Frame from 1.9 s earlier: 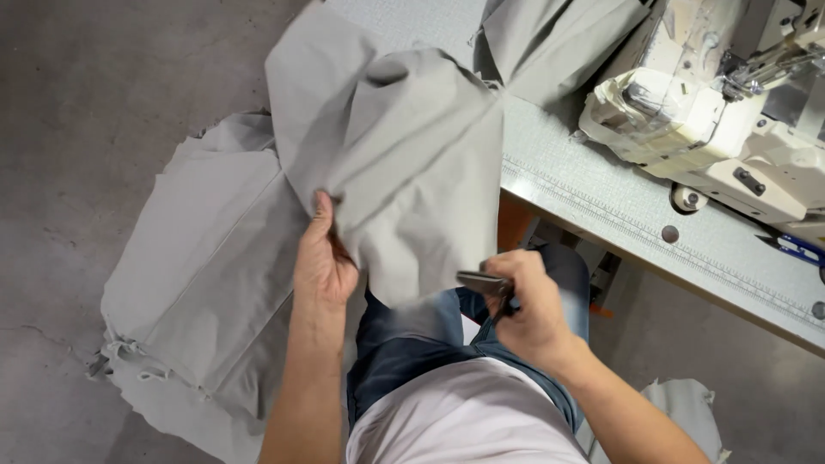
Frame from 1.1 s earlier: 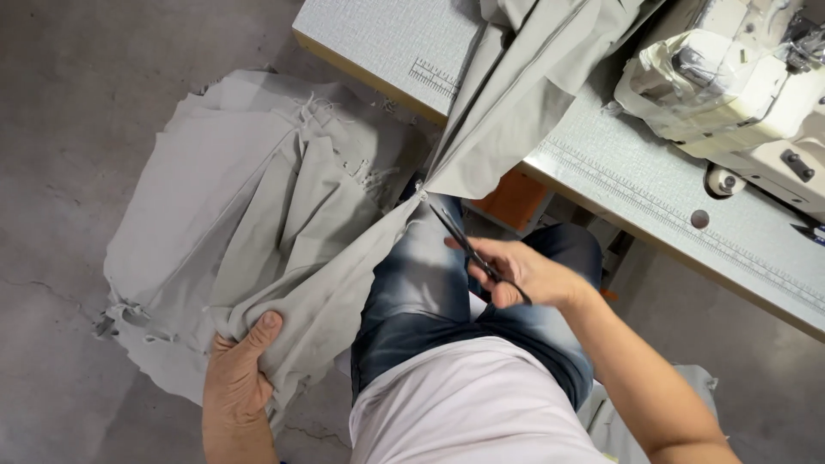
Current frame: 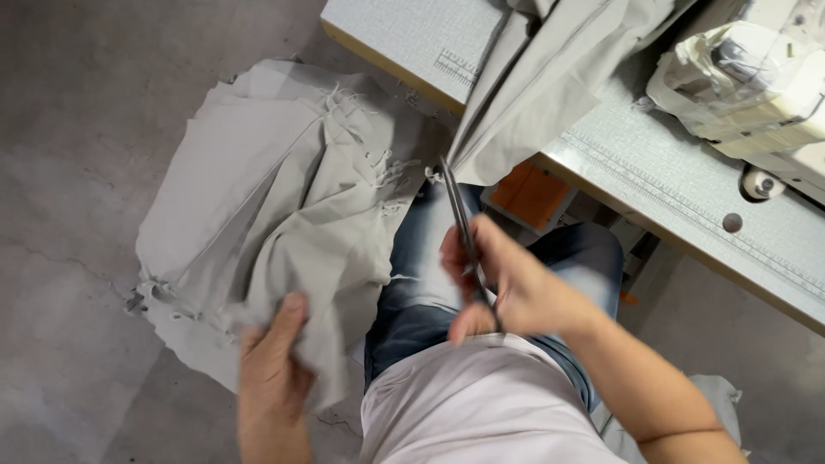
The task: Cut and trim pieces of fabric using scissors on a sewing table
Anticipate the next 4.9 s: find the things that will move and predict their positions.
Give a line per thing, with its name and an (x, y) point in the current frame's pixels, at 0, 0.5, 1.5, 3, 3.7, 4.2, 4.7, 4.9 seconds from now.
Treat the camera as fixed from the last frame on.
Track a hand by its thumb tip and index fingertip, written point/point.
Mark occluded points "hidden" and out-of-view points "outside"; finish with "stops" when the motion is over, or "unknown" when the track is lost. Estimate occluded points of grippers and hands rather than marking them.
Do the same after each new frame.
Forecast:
metal scissors with black handles: (467, 242) (570, 270) (320, 325) (534, 136) (429, 294) (388, 340) (394, 357) (386, 365)
gray sewn fabric piece: (322, 245) (252, 200) (243, 213) (273, 209) stops
gray sewn fabric piece: (541, 84) (541, 84) (541, 84) (541, 84) (493, 174) (447, 242) (417, 239) (422, 247)
left hand: (299, 299)/(289, 292) (189, 55)/(222, 55) (261, 273)/(179, 272) (457, 231)/(480, 226) (418, 181)/(432, 177) (334, 279)/(414, 281) (363, 266)/(369, 258) (340, 243)/(368, 235)
right hand: (458, 341)/(453, 265) (469, 266)/(521, 246) (367, 339)/(347, 330) (553, 186)/(552, 135) (490, 285)/(472, 285) (420, 308)/(408, 298) (429, 318)/(404, 299) (413, 323)/(394, 309)

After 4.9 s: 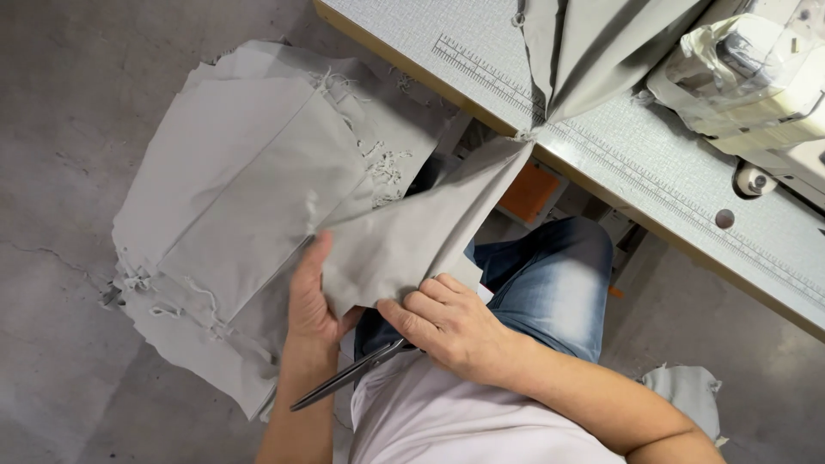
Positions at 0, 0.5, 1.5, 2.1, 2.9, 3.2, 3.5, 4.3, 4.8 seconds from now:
metal scissors with black handles: (374, 360) (373, 343) (422, 220) (396, 223) (461, 106) (628, 44) (800, 85) (271, 342) (561, 140)
gray sewn fabric piece: (412, 238) (417, 227) (312, 289) (333, 235) (378, 207) (433, 210) (453, 97) (220, 184) (220, 184)
left hand: (326, 232)/(356, 225) (356, 216)/(365, 216) (170, 303)/(190, 317) (286, 214)/(289, 186) (396, 231)/(325, 157) (374, 269)/(368, 242) (234, 75)/(222, 57) (131, 267)/(128, 230) (371, 283)/(390, 261)
right hand: (402, 317)/(382, 302) (400, 316)/(384, 308) (430, 273)/(399, 205) (359, 284)/(381, 219) (394, 184)/(418, 139) (534, 109)/(576, 51) (719, 28)/outside (297, 375)/(295, 352) (544, 161)/(573, 125)

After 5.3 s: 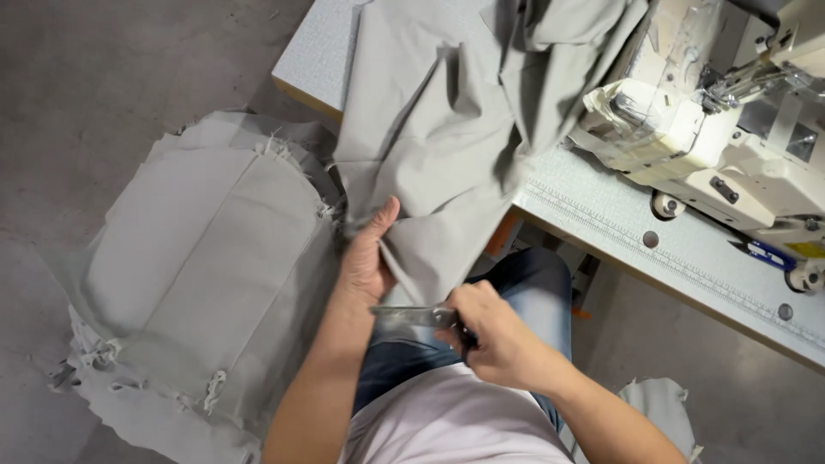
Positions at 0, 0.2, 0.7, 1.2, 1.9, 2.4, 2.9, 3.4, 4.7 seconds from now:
metal scissors with black handles: (436, 317) (398, 333) (412, 258) (408, 254) (440, 270) (298, 364) (285, 366) (380, 231) (418, 289)
gray sewn fabric piece: (432, 155) (382, 183) (271, 296) (256, 307) (203, 204) (218, 256) (215, 270) stops
gray sewn fabric piece: (567, 64) (567, 64) (567, 64) (567, 64) (567, 64) (567, 64) (567, 64) (567, 64) (233, 298)
left hand: (394, 203)/(405, 201) (314, 231)/(306, 223) (193, 337)/(189, 317) (192, 340)/(199, 325) (76, 141)/(44, 121) (152, 313)/(76, 317) (225, 400)/(136, 371) (159, 413)/(64, 408) (133, 316)/(166, 288)
right hand: (439, 330)/(451, 328) (410, 354)/(429, 354) (441, 292)/(384, 244) (402, 316)/(384, 250) (392, 272)/(419, 249) (337, 356)/(322, 354) (277, 393)/(238, 338) (393, 248)/(382, 221) (439, 352)/(401, 278)

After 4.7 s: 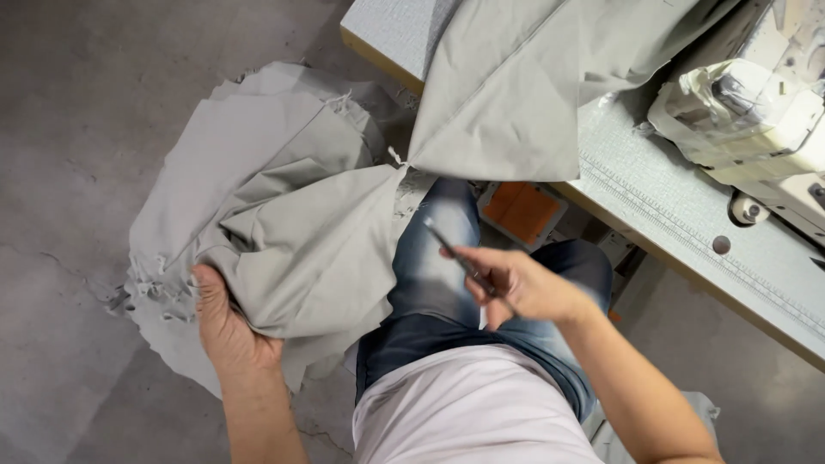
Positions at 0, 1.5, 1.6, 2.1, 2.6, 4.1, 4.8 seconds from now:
metal scissors with black handles: (467, 267) (517, 225) (574, 190) (323, 288) (307, 343) (473, 231) (437, 294)
gray sewn fabric piece: (309, 251) (406, 194) (384, 145) (292, 194) (279, 199) stops
gray sewn fabric piece: (503, 97) (503, 97) (503, 97) (503, 97) (503, 97) (544, 112) (460, 177)
left hand: (195, 258)/(225, 235) (334, 135)/(354, 146) (259, 61)/(297, 70) (177, 251)/(167, 241) (145, 268)/(76, 268) (473, 155)/(486, 150) (344, 206)/(393, 182)
right hand: (482, 332)/(449, 253) (478, 237)/(493, 202) (522, 210)/(551, 177) (374, 292)/(355, 287) (317, 355)/(298, 315) (519, 251)/(492, 211) (477, 300)/(445, 268)

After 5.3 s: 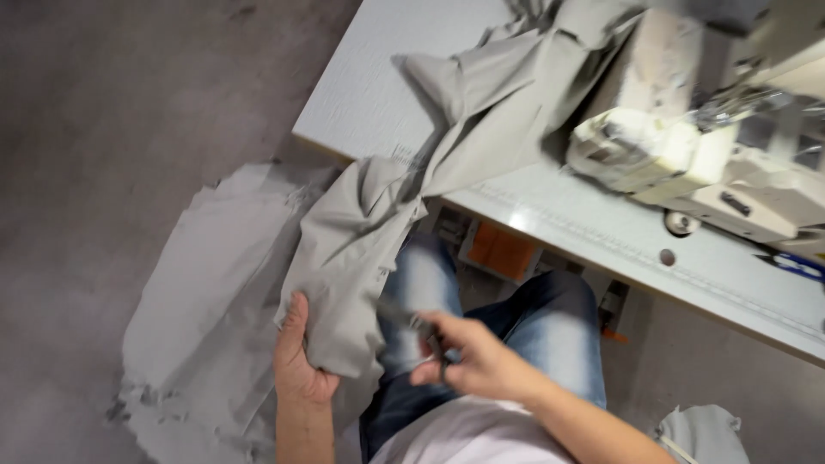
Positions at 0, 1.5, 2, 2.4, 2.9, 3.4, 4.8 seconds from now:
metal scissors with black handles: (423, 330) (484, 281) (344, 362) (311, 397) (306, 355) (356, 252) (407, 356)
gray sewn fabric piece: (348, 258) (341, 248) (220, 269) (223, 300) (178, 307) stops
gray sewn fabric piece: (483, 110) (483, 110) (483, 110) (483, 110) (483, 110) (483, 110) (304, 320)
left hand: (295, 296)/(313, 278) (337, 224)/(339, 214) (124, 278)/(119, 289) (181, 358)/(166, 358) (284, 369)/(262, 345) (275, 398)/(187, 422) (266, 332)/(249, 317)
right hand: (413, 381)/(406, 325) (444, 283)/(463, 259) (361, 371)/(342, 345) (343, 394)/(319, 383) (297, 388)/(274, 325) (342, 291)/(353, 234) (398, 416)/(363, 338)

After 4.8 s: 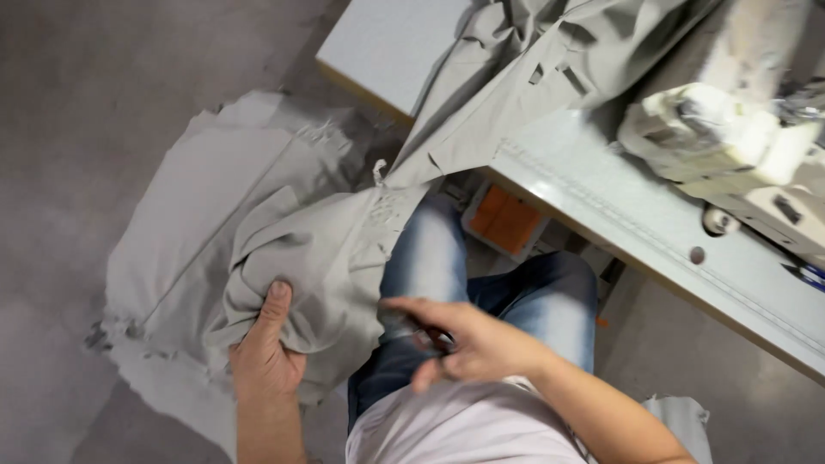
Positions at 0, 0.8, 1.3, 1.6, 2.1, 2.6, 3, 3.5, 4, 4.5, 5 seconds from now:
metal scissors with black handles: (428, 330) (401, 254) (403, 256) (404, 335) (430, 302) (320, 339) (387, 222) (480, 194) (517, 232) (466, 310) (432, 251)
gray sewn fabric piece: (316, 277) (288, 309) (290, 317) (292, 306) (253, 203) (269, 253) (268, 266) stops
gray sewn fabric piece: (483, 97) (483, 97) (483, 97) (483, 97) (483, 97) (483, 97) (483, 97) (464, 101) (467, 164) (309, 298) (304, 301)
left hand: (279, 286)/(257, 267) (272, 342)/(231, 302) (268, 354)/(239, 325) (359, 365)/(333, 338) (145, 164)/(131, 161) (209, 315)/(204, 314) (202, 340)/(153, 326) (140, 269)/(136, 263) (364, 231)/(430, 217) (227, 363)/(208, 350) (222, 371)/(205, 355)
right hand: (415, 391)/(382, 305) (439, 310)/(375, 250) (422, 319)/(377, 256) (386, 410)/(372, 299) (397, 307)/(410, 277) (332, 342)/(316, 324) (383, 256)/(389, 199) (466, 198)/(483, 184) (464, 252)/(479, 240) (474, 361)/(434, 284) (454, 306)/(404, 236)

